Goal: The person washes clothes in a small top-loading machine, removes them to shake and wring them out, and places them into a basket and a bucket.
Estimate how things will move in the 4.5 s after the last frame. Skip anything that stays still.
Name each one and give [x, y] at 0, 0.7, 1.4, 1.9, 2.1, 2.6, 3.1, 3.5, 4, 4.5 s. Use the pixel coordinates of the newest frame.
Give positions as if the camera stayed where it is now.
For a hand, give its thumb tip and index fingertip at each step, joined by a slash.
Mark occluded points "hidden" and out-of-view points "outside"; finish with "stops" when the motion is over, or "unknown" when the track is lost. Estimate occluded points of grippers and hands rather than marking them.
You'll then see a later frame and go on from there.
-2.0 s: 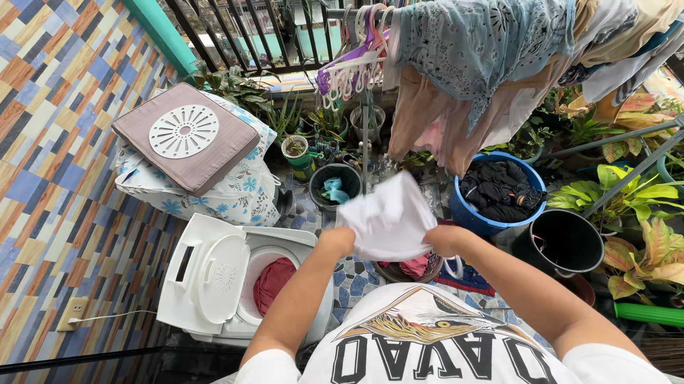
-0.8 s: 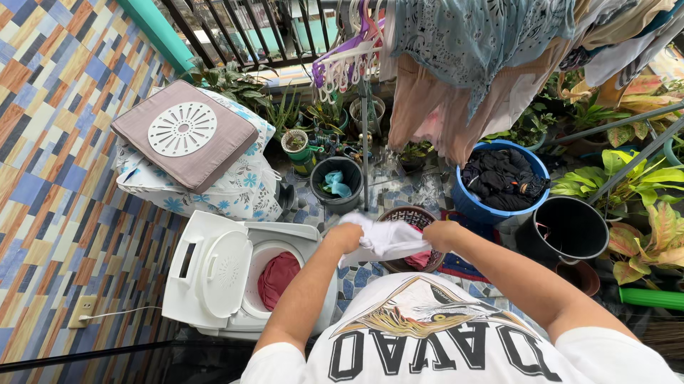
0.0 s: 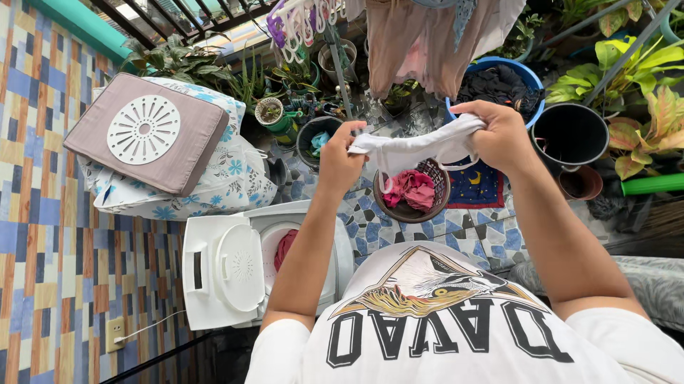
white camisole with thin straps: [417, 147] [413, 205] [380, 186] stops
left hand: [363, 147]/[362, 127] [427, 174]/[406, 140] [345, 232]/[308, 228] [292, 294]/[263, 290] [290, 284]/[264, 279] [284, 244]/[267, 246] [291, 244]/[279, 245] [284, 254]/[276, 248] [289, 255]/[285, 253] [274, 231]/[278, 232]
right hand: [473, 135]/[454, 110] [453, 170]/[452, 142] [356, 216]/[335, 205] [289, 263]/[272, 253] [284, 259]/[269, 248] [284, 239]/[270, 237] [295, 235]/[285, 237] [301, 241]/[293, 240] [289, 243]/[281, 242] [283, 240]/[268, 240]

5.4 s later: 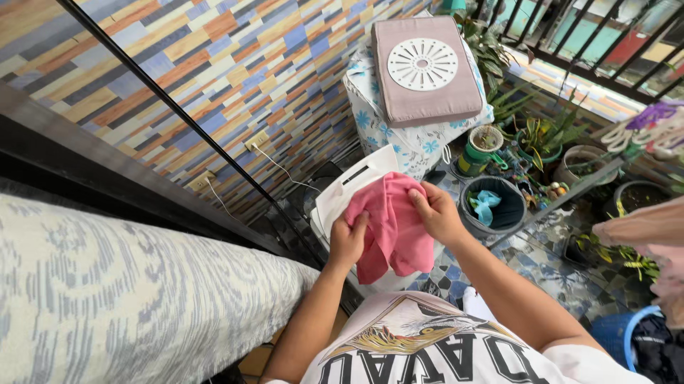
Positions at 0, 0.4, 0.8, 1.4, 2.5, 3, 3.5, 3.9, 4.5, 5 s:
pink long-sleeved shirt: [391, 224] [412, 283] [514, 316] outside [561, 345] [642, 336] [651, 289] [661, 336] [619, 354] [540, 346]
left hand: [366, 212]/[370, 208] [416, 308]/[420, 271] [481, 319]/[483, 316] outside [505, 295]/[520, 303] [533, 294]/[551, 300] [573, 290]/[603, 283] [604, 255]/[629, 228] [616, 257]/[645, 242] [579, 254]/[610, 254]
right hand: [411, 197]/[408, 202] [430, 297]/[432, 268] [609, 371]/[608, 359] outside outside outside outside outside outside outside

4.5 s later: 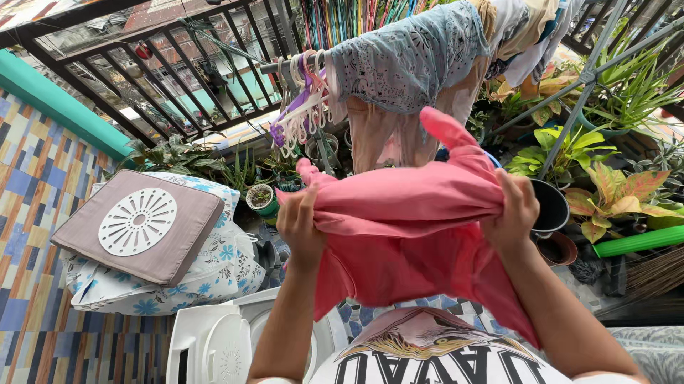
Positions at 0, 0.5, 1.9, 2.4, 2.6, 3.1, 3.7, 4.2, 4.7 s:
pink long-sleeved shirt: [406, 219] [399, 258] [408, 275] [412, 262] [411, 258] [399, 267] stops
left hand: [322, 209]/[314, 192] [324, 218]/[330, 201] [332, 249]/[345, 236] [407, 242]/[411, 235] [410, 239]/[409, 227] [407, 252]/[397, 246] [338, 311]/[327, 303] [290, 345]/[283, 337] [303, 309]/[290, 302]
right hand: [491, 198]/[501, 175] [474, 206]/[466, 177] [463, 235]/[446, 227] [429, 243]/[425, 237] [426, 246]/[424, 232] [432, 235]/[419, 221] [366, 264]/[349, 251] [313, 314]/[296, 304] [316, 273]/[300, 262]

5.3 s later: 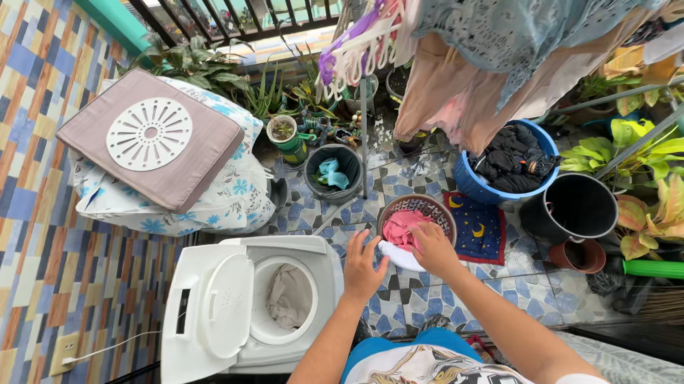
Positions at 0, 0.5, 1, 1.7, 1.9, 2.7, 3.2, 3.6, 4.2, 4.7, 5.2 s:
white camisole with thin straps: [400, 257] [400, 257] [416, 256] [426, 237] [424, 239] [375, 225] stops
left hand: [386, 257]/[376, 237] [413, 247]/[401, 227] [408, 257]/[398, 255] [423, 224]/[417, 226] [424, 235]/[418, 227] [424, 230]/[418, 218] [364, 281]/[353, 270] [354, 304]/[343, 293] [331, 334]/[315, 332] [238, 361]/[224, 360] outside
right hand: [411, 250]/[408, 228] [429, 259]/[424, 238] [413, 276]/[406, 254] [441, 230]/[437, 224] [434, 248]/[437, 232] [430, 235]/[433, 215] [406, 262]/[398, 237] [380, 267]/[367, 242] [344, 282]/[318, 269] [257, 314]/[236, 302] [250, 292]/[236, 283]

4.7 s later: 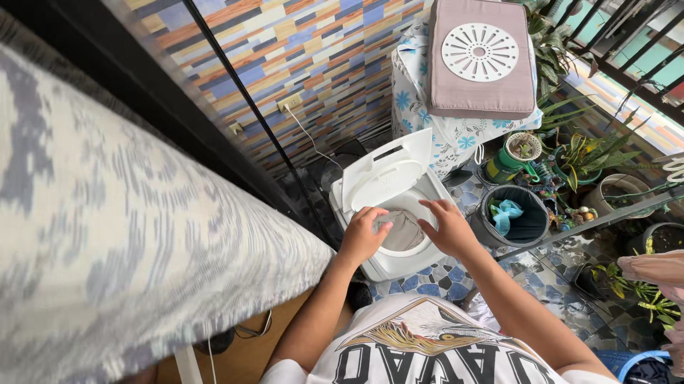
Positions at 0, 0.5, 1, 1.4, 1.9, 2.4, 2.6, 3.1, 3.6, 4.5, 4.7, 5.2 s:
off-white printed long-sleeved shirt: [402, 230] [402, 230] [402, 230] [402, 230] [402, 230] [395, 257] [397, 261] [408, 232] [420, 200] [595, 361] outside outside
left hand: [390, 224]/[385, 213] [426, 183]/[439, 193] [472, 229]/[465, 224] [448, 229]/[446, 241] [397, 246]/[393, 233] [387, 245]/[383, 236] [392, 247]/[386, 241] [408, 233]/[405, 226] [403, 181]/[409, 168] [462, 301]/[466, 285] [510, 316]/[519, 306] [634, 360]/[632, 345]
right hand: [420, 224]/[421, 202] [418, 209]/[419, 194] [430, 199]/[427, 185] [419, 210]/[417, 196] [416, 227]/[412, 214] [415, 241]/[409, 232] [412, 244]/[406, 235] [414, 238]/[407, 226] [439, 192]/[447, 155] outside outside outside

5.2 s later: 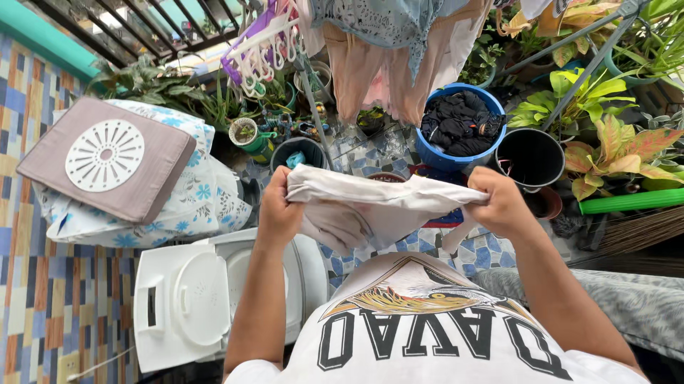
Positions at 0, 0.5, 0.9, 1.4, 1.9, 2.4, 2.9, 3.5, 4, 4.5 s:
off-white printed long-sleeved shirt: [379, 207] [326, 170] [326, 224] [275, 106] [331, 155] [341, 220] [313, 238] [309, 239] [312, 258] [338, 218]
left hand: [315, 188]/[304, 183] [276, 149]/[268, 127] [323, 210]/[330, 202] [333, 199]/[340, 178] [318, 183]/[296, 150] [310, 185]/[290, 159] [295, 178]/[299, 159] [305, 181]/[313, 164] [317, 202]/[326, 197] [320, 234]/[330, 231]
right hand: [468, 204]/[471, 200] [502, 152]/[503, 127] [451, 243]/[434, 226] [444, 223]/[442, 206] [479, 188]/[484, 174] [481, 205]/[526, 213] [492, 199]/[491, 177] [489, 204]/[482, 175] [452, 220]/[434, 208] [452, 262]/[441, 251]

